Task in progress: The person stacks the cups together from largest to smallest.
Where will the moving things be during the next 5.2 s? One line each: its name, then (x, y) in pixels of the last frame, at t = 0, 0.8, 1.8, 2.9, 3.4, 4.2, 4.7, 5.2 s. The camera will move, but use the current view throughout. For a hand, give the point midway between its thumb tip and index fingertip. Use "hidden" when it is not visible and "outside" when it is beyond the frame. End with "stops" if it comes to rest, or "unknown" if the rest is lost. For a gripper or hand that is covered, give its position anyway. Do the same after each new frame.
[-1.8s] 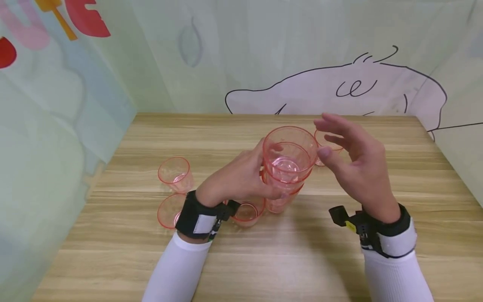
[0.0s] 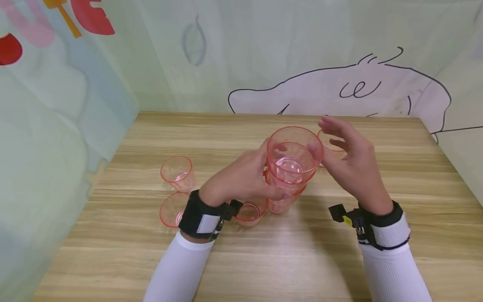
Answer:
clear pink plastic cup: hidden hidden hidden hidden hidden (299, 150) (304, 148) (307, 144)
right hand: (306, 133) (301, 138) (293, 146) (287, 156) (284, 157) (292, 154) (296, 146) (302, 142)

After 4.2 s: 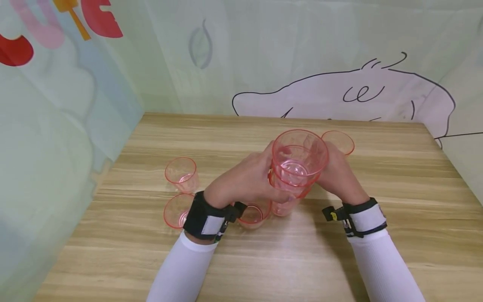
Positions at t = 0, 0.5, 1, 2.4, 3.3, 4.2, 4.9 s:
clear pink plastic cup: (302, 153) (307, 151) (310, 147) (321, 137) (330, 131) (336, 126) (342, 124)
right hand: (295, 156) (300, 149) (305, 145) (316, 136) (323, 130) (331, 127) (338, 127)

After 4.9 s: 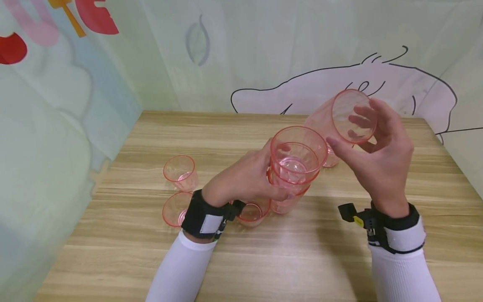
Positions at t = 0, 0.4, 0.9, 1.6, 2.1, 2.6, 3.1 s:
clear pink plastic cup: (342, 121) (345, 119) (349, 117) (358, 114) (362, 115) (361, 116) hidden
right hand: (338, 124) (341, 122) (347, 121) (361, 121) (363, 122) (365, 126) unknown

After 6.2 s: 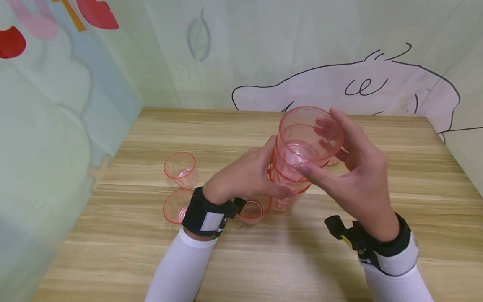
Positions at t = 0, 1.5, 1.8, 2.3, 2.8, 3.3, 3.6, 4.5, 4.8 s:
right hand: (304, 141) (330, 126) (332, 123) stops

